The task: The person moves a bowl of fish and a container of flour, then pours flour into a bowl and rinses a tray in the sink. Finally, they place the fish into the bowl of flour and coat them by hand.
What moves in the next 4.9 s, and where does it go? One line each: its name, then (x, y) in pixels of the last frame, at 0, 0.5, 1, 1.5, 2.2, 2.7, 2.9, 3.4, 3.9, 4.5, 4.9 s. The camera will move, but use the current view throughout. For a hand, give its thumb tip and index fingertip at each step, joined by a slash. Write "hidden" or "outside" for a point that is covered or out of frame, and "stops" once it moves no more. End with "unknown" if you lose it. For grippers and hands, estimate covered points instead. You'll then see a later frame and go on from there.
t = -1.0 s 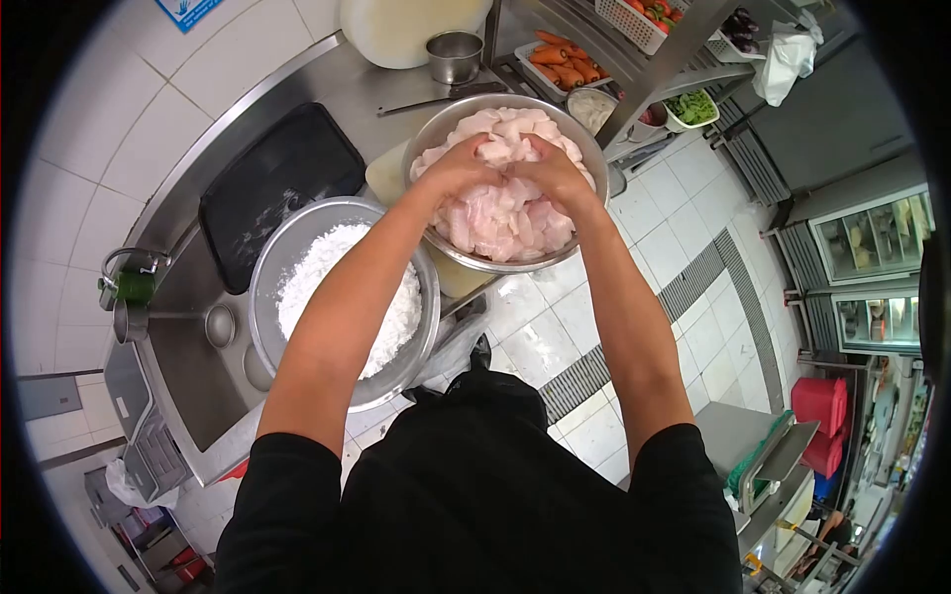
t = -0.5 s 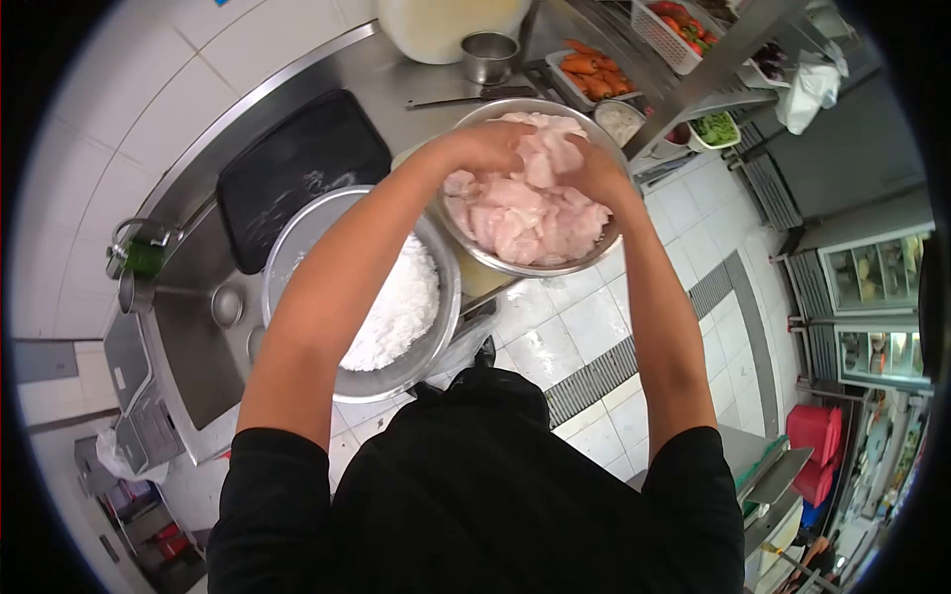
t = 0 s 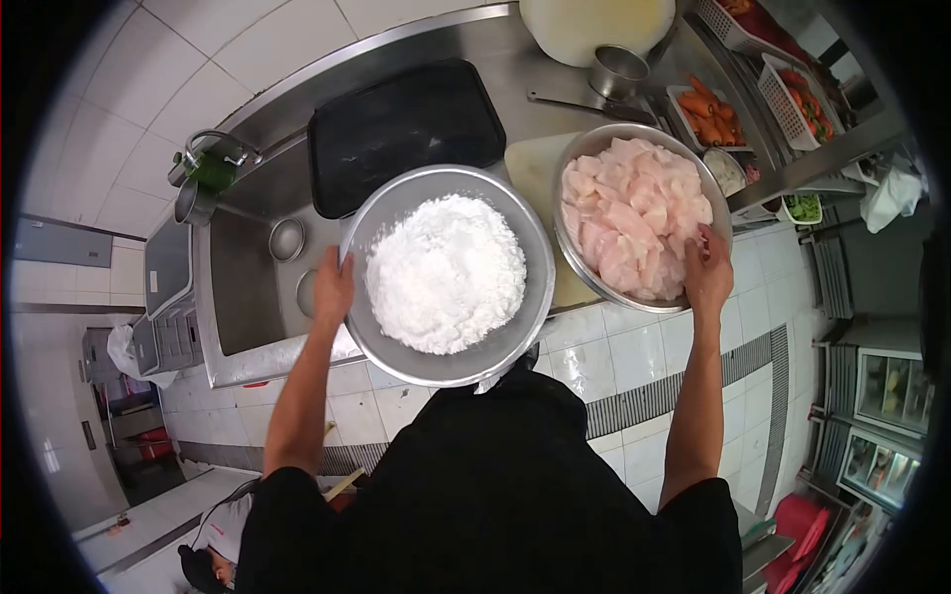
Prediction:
handful of raw fish slices: hidden hidden hidden (654, 212) (682, 173) (451, 226) (433, 238) (435, 256) (437, 263) (439, 275) (440, 271)
left hand: (352, 254)/(344, 255) (339, 261)/(341, 255) (357, 237)/(345, 221) (632, 235)/(648, 185) (665, 191)/(678, 167) (446, 238)/(456, 213) (414, 241)/(419, 230) (395, 250)/(400, 225) (369, 235)/(371, 215) (411, 257)/(407, 215) (407, 234)/(405, 200)
right hand: (693, 243)/(702, 226) (691, 242)/(701, 227) (694, 236)/(710, 213) (661, 237)/(670, 195) (679, 179)/(679, 155) (452, 226)/(451, 201) (452, 235)/(453, 223) (478, 283)/(475, 253) (463, 210)/(472, 204) (449, 252)/(439, 221) (454, 255)/(448, 214)

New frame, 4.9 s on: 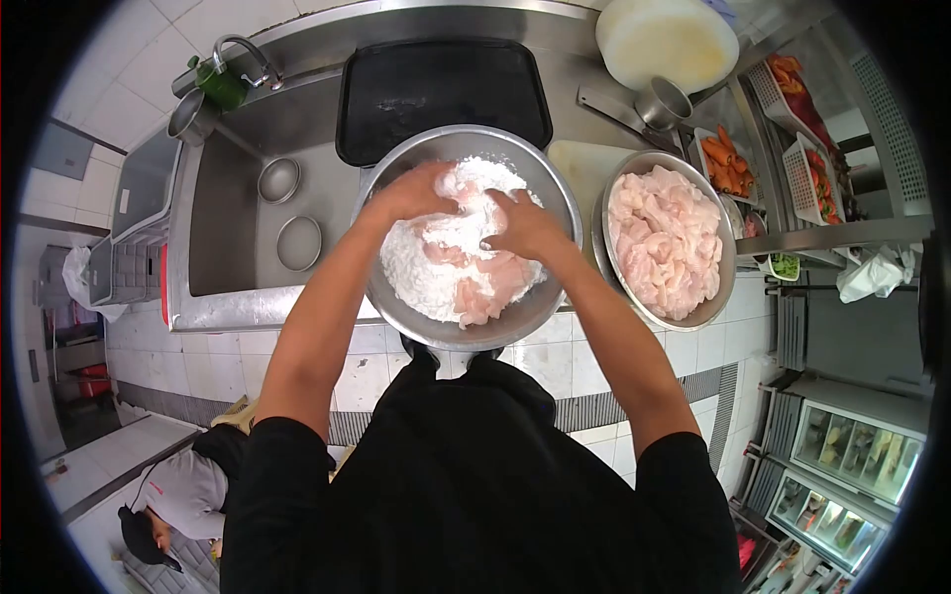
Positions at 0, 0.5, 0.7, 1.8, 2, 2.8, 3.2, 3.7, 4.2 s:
steel bowl of flour: (468, 238) (468, 238) (468, 238) (468, 238) (468, 238) (468, 238) (457, 250) (447, 253) (447, 253)
left hand: (447, 201)/(452, 166) (442, 265)/(465, 212) (441, 227)/(453, 192) (457, 217)/(456, 177) (462, 203)/(462, 182) (463, 214)/(463, 189) (416, 215)/(404, 185) (440, 235)/(446, 190) (439, 260)/(448, 200)
right hand: (497, 234)/(497, 191) (503, 281)/(496, 228) (494, 238)/(492, 195) (489, 225)/(491, 176) (483, 213)/(488, 181) (508, 225)/(512, 190) (511, 257)/(513, 221) (498, 229)/(503, 200) (489, 245)/(491, 209)

